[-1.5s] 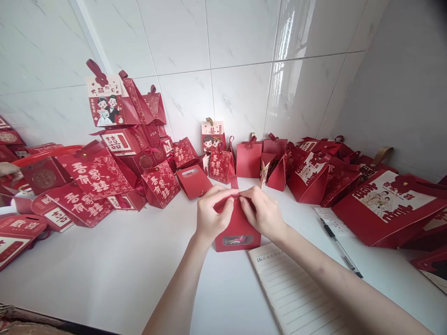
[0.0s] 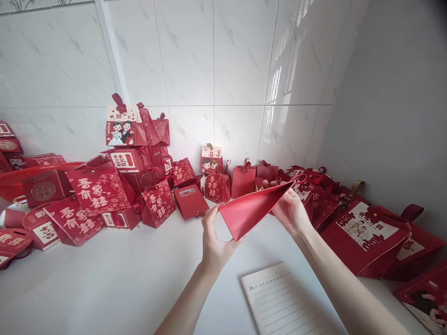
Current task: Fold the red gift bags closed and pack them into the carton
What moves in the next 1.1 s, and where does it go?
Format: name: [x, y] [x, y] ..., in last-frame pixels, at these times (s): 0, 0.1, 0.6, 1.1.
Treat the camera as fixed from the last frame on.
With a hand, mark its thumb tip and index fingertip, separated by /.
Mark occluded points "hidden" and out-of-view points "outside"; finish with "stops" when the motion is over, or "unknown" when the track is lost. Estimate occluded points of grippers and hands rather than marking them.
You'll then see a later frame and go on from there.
red gift bag with window: [248, 208] [244, 206] [239, 212] [244, 215]
left hand: [242, 230]/[217, 205] [240, 226]/[215, 204] [216, 208]/[216, 208] [222, 211]/[220, 218]
right hand: [280, 187]/[278, 187] [275, 187]/[272, 186] [257, 202]/[253, 199] [259, 199]/[256, 196]

